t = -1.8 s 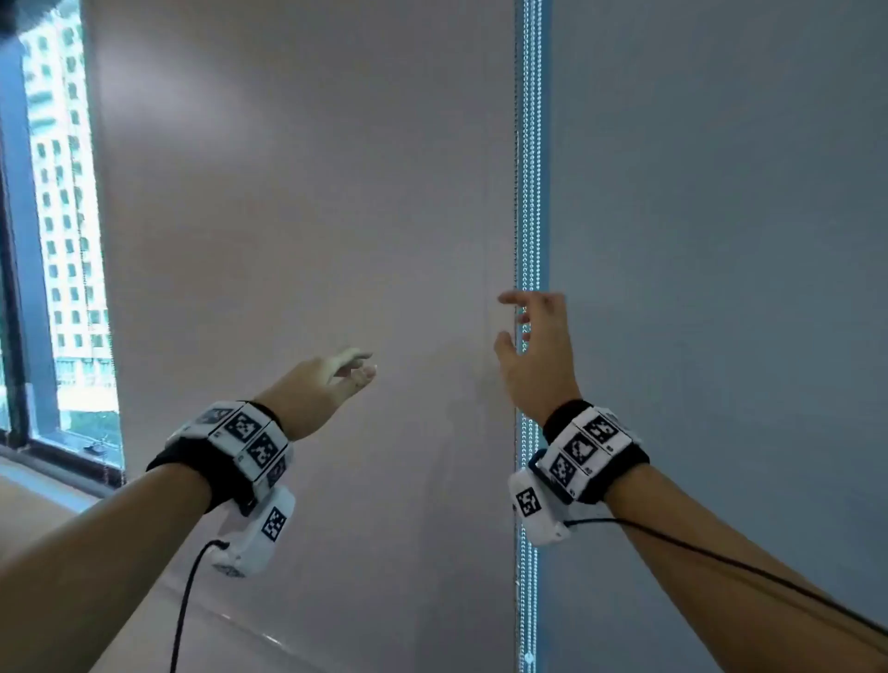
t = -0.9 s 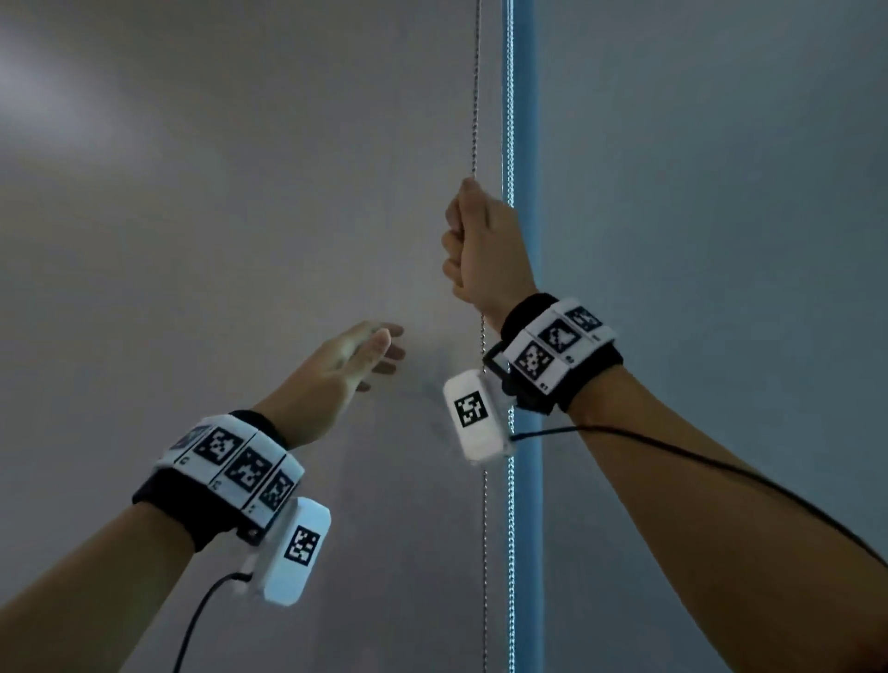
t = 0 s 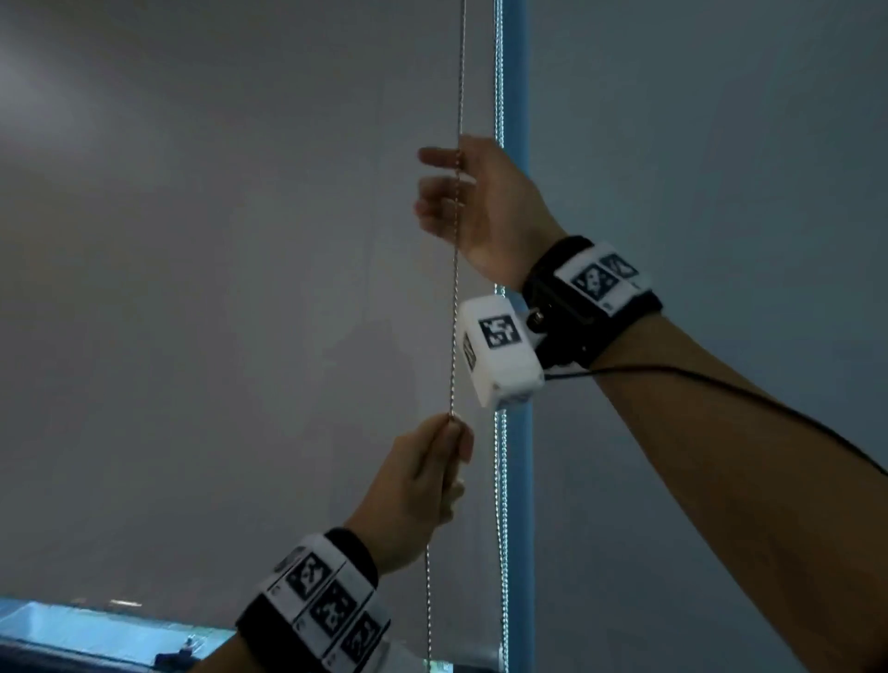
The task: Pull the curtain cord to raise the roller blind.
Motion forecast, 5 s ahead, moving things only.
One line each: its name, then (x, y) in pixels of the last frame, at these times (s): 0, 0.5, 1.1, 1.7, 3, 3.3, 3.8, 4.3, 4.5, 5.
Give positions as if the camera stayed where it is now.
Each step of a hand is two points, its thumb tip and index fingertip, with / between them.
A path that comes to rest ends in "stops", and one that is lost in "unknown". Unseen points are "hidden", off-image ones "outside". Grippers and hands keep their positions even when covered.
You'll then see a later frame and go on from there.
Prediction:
metal bead chain cord: (454, 354) (410, 344) (437, 306) (395, 262) (389, 98) (434, 138) (392, 117) (368, 91) (392, 56) (362, 61)
grey-brown roller blind: (243, 298) (212, 198) (166, 37) outside outside outside outside outside hidden outside
left hand: (458, 420)/(464, 466) (402, 139)/(452, 182) (449, 335)/(456, 379) (411, 95)/(424, 120) outside/(416, 32) (429, 243)/(459, 278) outside/(420, 50) outside outside/(438, 39) outside/(333, 29)
right hand: (458, 156)/(427, 173) (392, 386)/(399, 441) (449, 64)/(417, 94) (370, 487)/(394, 545) (436, 134)/(382, 155) outside (346, 156)/(362, 205) (426, 152)/(369, 147) outside outside

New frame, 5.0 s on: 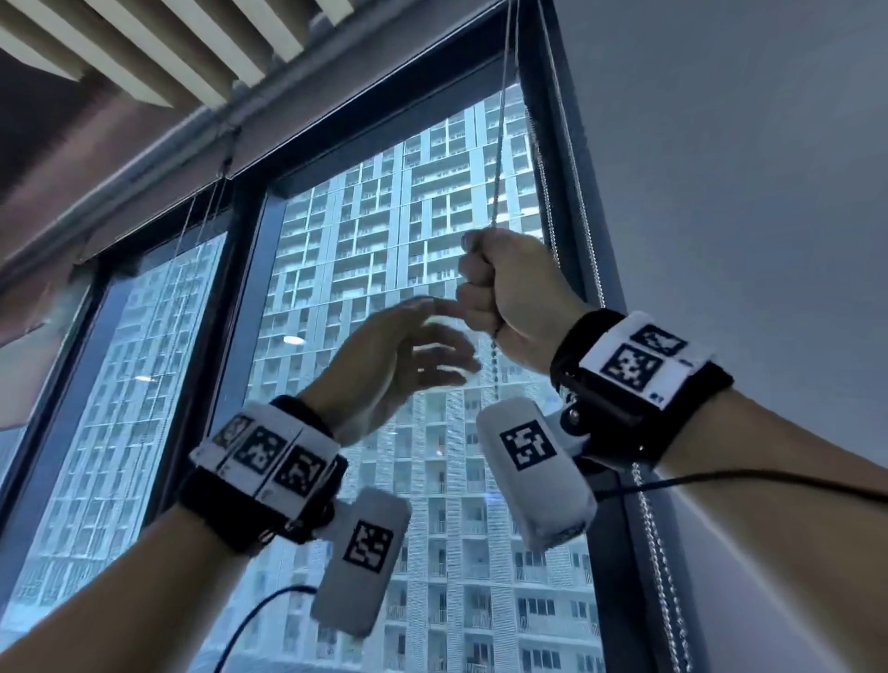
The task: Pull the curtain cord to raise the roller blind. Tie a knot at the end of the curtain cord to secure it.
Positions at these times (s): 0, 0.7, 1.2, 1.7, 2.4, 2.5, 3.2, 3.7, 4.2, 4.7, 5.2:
metal bead chain cord: (494, 347) (501, 372) (486, 421) (469, 476) outside outside outside outside outside outside outside
left hand: (436, 305)/(470, 323) (477, 282)/(506, 310) (500, 340)/(509, 374) (490, 420)/(507, 451) outside outside outside outside outside outside outside
right hand: (481, 241)/(475, 250) (482, 269)/(472, 302) (607, 426)/(640, 398) (581, 486)/(570, 491) outside outside outside outside outside outside outside

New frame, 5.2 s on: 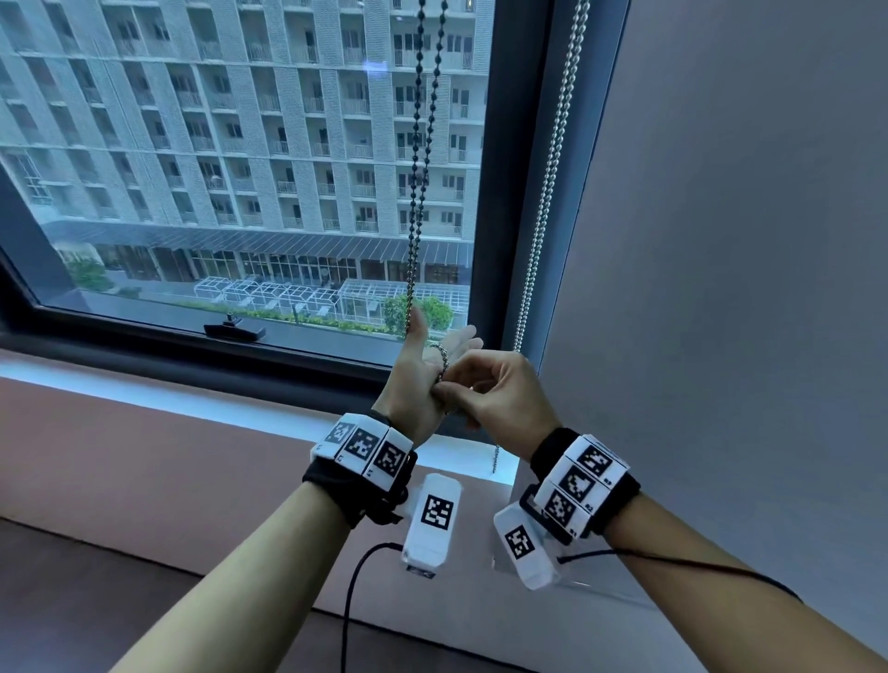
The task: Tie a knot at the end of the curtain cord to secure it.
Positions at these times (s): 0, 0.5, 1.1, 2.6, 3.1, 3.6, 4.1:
metal bead chain cord: (412, 284) (404, 282) (423, 290) (400, 288) (400, 297) (416, 309) (428, 322)
left hand: (414, 305)/(480, 331) (410, 303)/(483, 329) (430, 308)/(495, 337) (445, 335)/(489, 346) (425, 354)/(460, 357) (444, 404)/(461, 453) (387, 400)/(384, 439)
right hand: (437, 386)/(443, 389) (438, 385)/(457, 377) (456, 375)/(453, 375) (477, 367)/(477, 383) (467, 382)/(469, 404) (454, 412)/(454, 437) (441, 435)/(446, 449)

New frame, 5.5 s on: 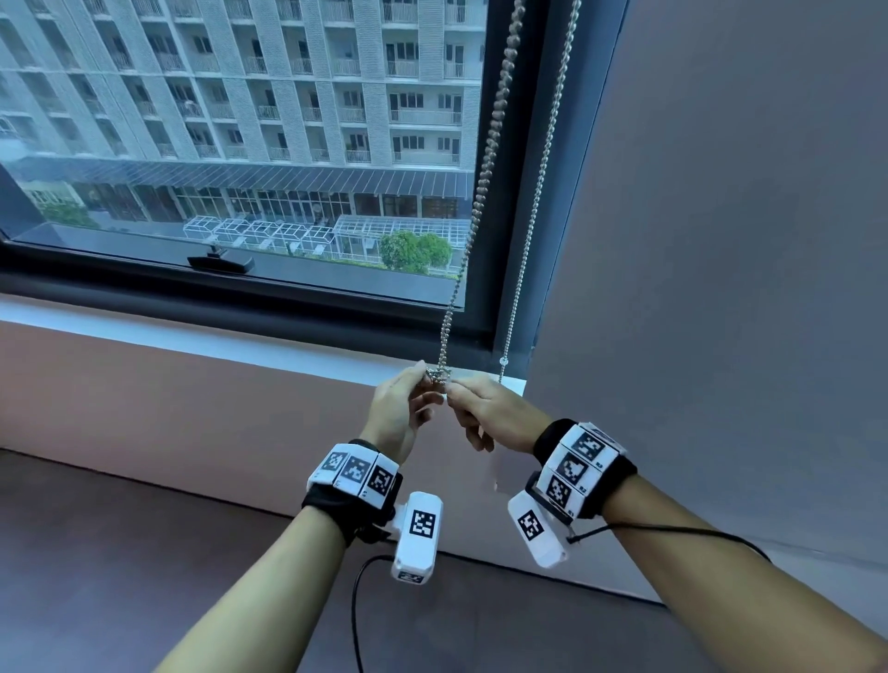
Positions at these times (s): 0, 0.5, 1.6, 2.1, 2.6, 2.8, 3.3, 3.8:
metal bead chain cord: (465, 264) (454, 284) (480, 283) (471, 275) (468, 272) (464, 272) (460, 263) (475, 269)
left hand: (423, 365)/(429, 385) (426, 381)/(439, 391) (465, 418)/(468, 398) (452, 391)/(458, 393) (462, 386)/(463, 387) (466, 388)/(464, 387) stops
right hand: (448, 387)/(461, 412) (442, 408)/(457, 436) (462, 437)/(461, 463) (447, 426)/(442, 441) (451, 441)/(446, 453) (453, 441)/(450, 455) (457, 444)/(451, 455) (493, 474)/(478, 464)

